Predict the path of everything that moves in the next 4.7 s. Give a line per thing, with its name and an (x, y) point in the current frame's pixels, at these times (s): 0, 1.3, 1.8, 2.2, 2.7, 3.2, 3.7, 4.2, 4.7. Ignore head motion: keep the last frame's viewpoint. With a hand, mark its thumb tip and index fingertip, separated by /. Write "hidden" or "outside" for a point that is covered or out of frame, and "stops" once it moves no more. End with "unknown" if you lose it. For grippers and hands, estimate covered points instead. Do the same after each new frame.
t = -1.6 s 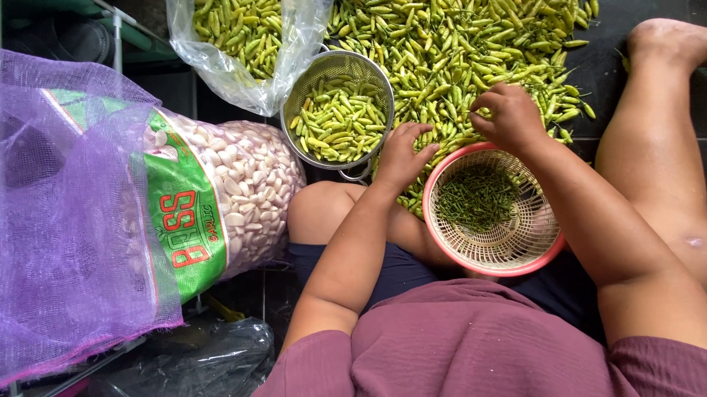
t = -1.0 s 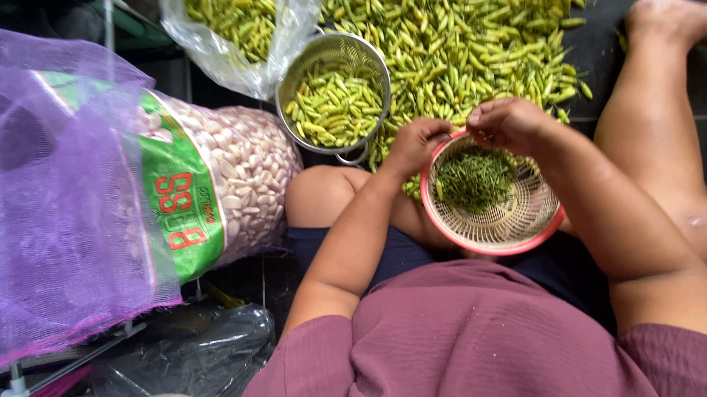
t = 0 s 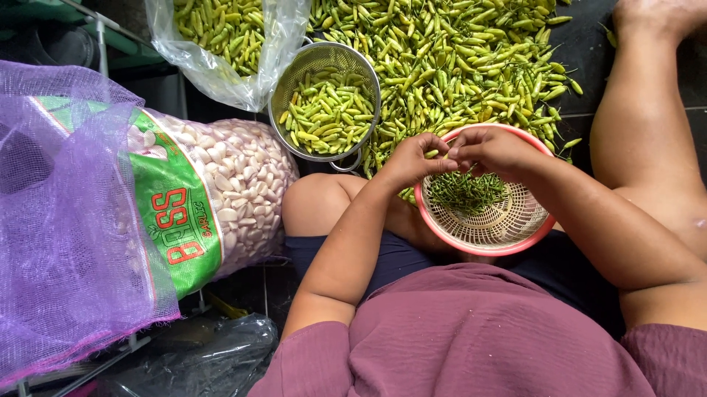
left hand: (457, 171)/(448, 152) (429, 132)/(421, 117) (437, 124)/(442, 116) (479, 183)/(483, 172) (490, 194)/(488, 179) (385, 107)/(368, 85) (466, 170)/(462, 147) (467, 134)/(466, 120) (490, 159)/(488, 150)
right hand: (452, 155)/(453, 154) (437, 76)/(441, 73) (441, 120)/(443, 112) (496, 165)/(496, 162) (500, 172)/(501, 174) (500, 178)/(501, 166) (487, 91)/(494, 79) (461, 140)/(460, 138) (496, 143)/(503, 132)

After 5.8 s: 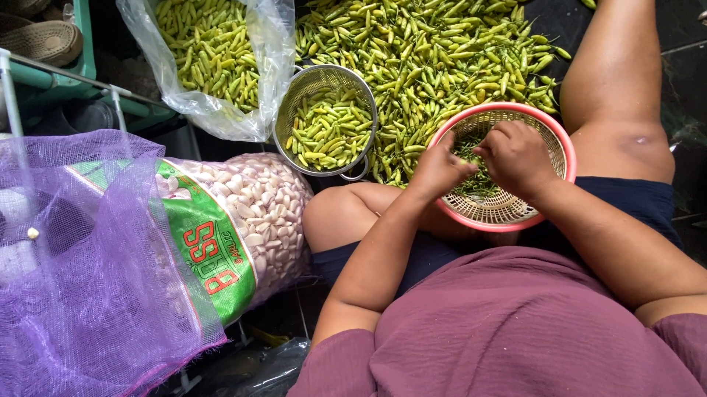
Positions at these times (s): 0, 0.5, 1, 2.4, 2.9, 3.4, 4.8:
green chili pepper: hidden hidden hidden hidden (432, 127) (445, 150) hidden
left hand: (474, 172)/(451, 135) (378, 124)/(354, 108) (408, 121)/(397, 110) (418, 155)/(410, 141) (432, 134)/(431, 130) (444, 134)/(443, 136) (390, 115)/(387, 109)
right hand: (483, 151)/(489, 147) (408, 110)/(408, 93) (404, 102)/(407, 102) (419, 134)/(419, 128) (434, 119)/(439, 121) (449, 134)/(452, 137) (467, 148)/(478, 151)

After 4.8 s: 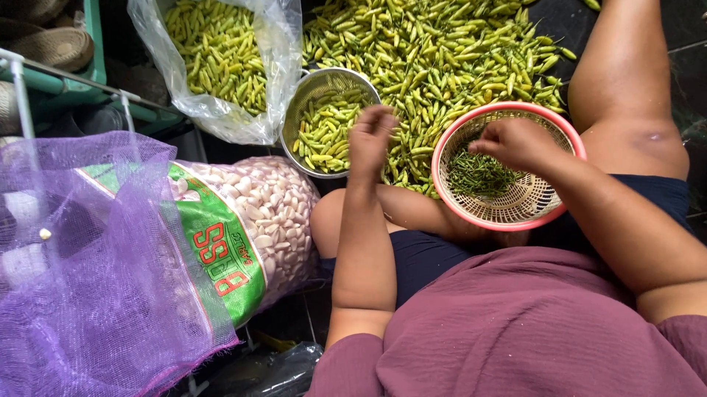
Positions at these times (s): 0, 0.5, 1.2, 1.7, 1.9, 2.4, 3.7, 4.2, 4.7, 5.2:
green chili pepper: hidden hidden hidden hidden hidden (429, 129) (456, 147) hidden hidden hidden
left hand: (396, 117)/(393, 110) (404, 128)/(391, 118) (413, 130)/(416, 126) (382, 120)/(365, 104) (396, 126)/(387, 115) (429, 135)/(431, 130) (454, 151)/(459, 144) (365, 106)/(340, 86) (381, 110)/(369, 96) (416, 128)/(419, 117)
right hand: (474, 148)/(484, 152) (430, 113)/(443, 108) (474, 142)/(469, 146) (430, 139)/(426, 130) (414, 122)/(415, 119) (431, 126)/(431, 127) (467, 136)/(470, 140) (460, 134)/(457, 130) (410, 137)/(410, 133) (421, 106)/(421, 112)

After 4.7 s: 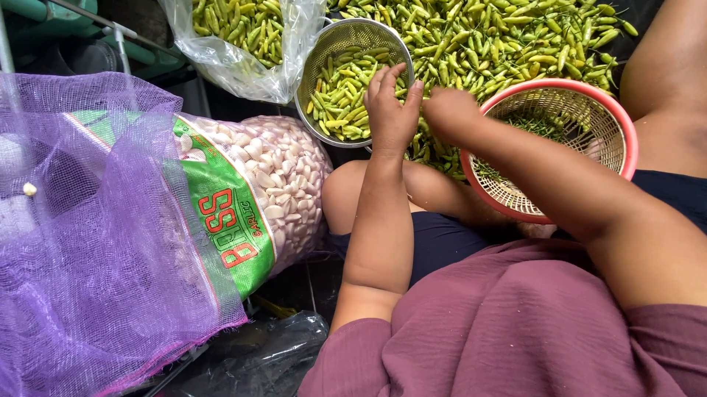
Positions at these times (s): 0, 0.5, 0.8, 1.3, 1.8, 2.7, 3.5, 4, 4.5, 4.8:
green chili pepper: hidden (467, 111) (480, 118) (511, 142) (529, 138) (525, 137) hidden hidden hidden hidden
green chili pepper: hidden hidden (462, 108) (486, 102) hidden hidden hidden hidden hidden hidden
green chili pepper: hidden hidden hidden (496, 137) (516, 130) (510, 120) hidden hidden hidden hidden
left hand: (418, 86)/(405, 69) (454, 110)/(457, 98) (462, 114)/(462, 108) (489, 108)/(489, 96) (407, 91)/(385, 70) (516, 130)/(512, 118) (405, 84)/(397, 67) (385, 81)/(365, 63) (404, 94)/(390, 80) (443, 103)/(433, 96)
right hand: (440, 119)/(440, 114) (464, 86)/(462, 93) (469, 104)/(470, 107) (495, 124)/(492, 125) (523, 111)/(522, 109) (528, 104)/(528, 112) (539, 135)/(544, 136) (435, 115)/(435, 103) (429, 108)/(435, 100) (440, 115)/(446, 108)

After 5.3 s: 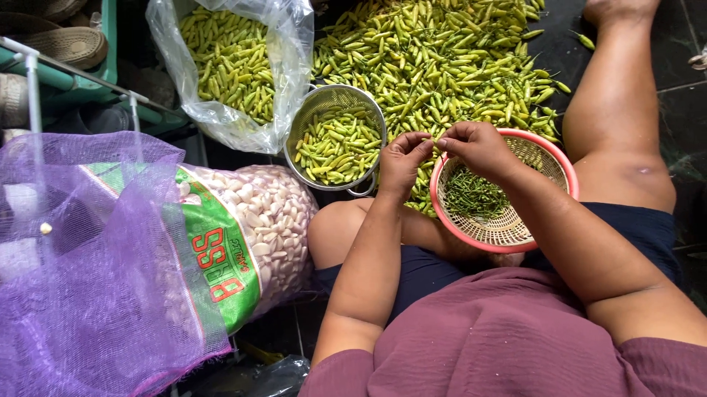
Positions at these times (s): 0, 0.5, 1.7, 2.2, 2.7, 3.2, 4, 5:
green chili pepper: (434, 142) (456, 148) hidden hidden hidden hidden hidden hidden
left hand: (431, 142)/(428, 136) (451, 141)/(446, 133) (400, 135)/(387, 122) (453, 170)/(449, 168) (372, 129)/(351, 111) (440, 148)/(422, 135) (374, 137)/(352, 116) (459, 159)/(459, 158)
right hand: (441, 145)/(440, 145) (475, 175)/(473, 157) (429, 129)/(428, 128) (460, 151)/(468, 146) (454, 110)/(459, 108) (442, 128)/(445, 127) (483, 128)/(487, 121) (481, 178)/(476, 181)

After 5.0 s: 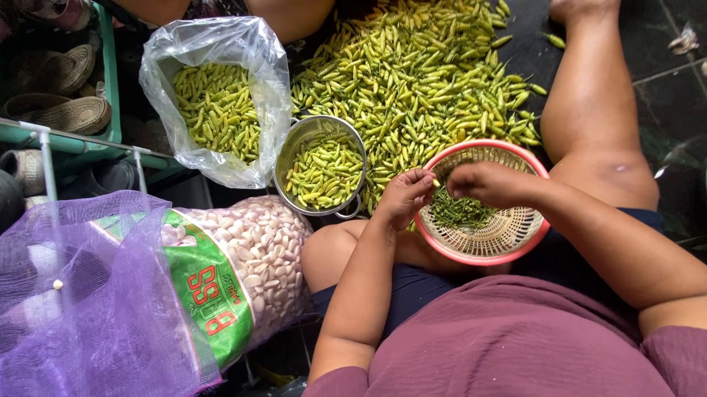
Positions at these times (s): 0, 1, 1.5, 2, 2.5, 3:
left hand: (433, 177)/(434, 175) (442, 178)/(434, 170) (370, 169)/(368, 163) (355, 170)/(341, 161) (433, 173)/(421, 161) (323, 182)/(314, 175)
right hand: (455, 193)/(451, 196) (443, 153)/(441, 151) (446, 171)/(434, 166) (438, 127)/(440, 119) (424, 158)/(421, 154) (458, 201)/(447, 188)

